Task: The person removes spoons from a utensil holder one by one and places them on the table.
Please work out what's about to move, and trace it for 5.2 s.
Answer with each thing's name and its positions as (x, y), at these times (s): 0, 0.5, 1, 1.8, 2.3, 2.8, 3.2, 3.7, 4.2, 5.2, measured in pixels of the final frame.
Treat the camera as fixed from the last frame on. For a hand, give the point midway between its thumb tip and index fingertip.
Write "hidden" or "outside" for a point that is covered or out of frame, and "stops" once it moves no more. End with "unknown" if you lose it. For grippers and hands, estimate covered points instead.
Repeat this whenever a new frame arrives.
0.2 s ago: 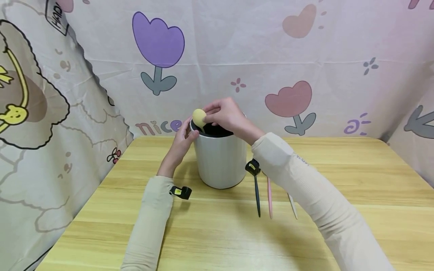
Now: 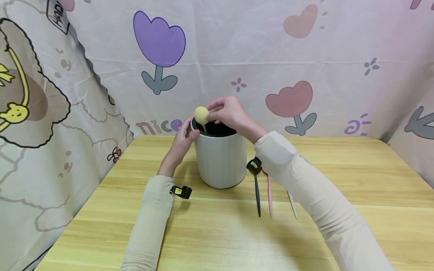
pale yellow plastic spoon: (202, 119) (208, 115) (213, 113) (218, 92) (232, 83) (242, 83) (249, 99) (251, 122) (259, 137) (286, 159)
right hand: (199, 115) (206, 107) (211, 99) (218, 72) (232, 56) (243, 53) (244, 76) (246, 98) (253, 113) (276, 139)

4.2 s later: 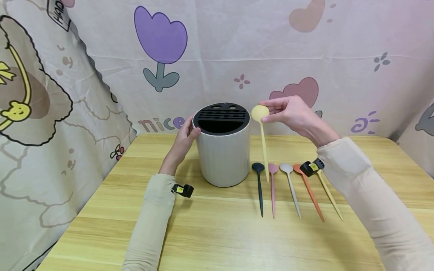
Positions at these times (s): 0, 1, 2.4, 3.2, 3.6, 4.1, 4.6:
pale yellow plastic spoon: (262, 135) (290, 158) (332, 176) (341, 186) stops
right hand: (256, 111) (280, 138) (325, 156) (330, 164) stops

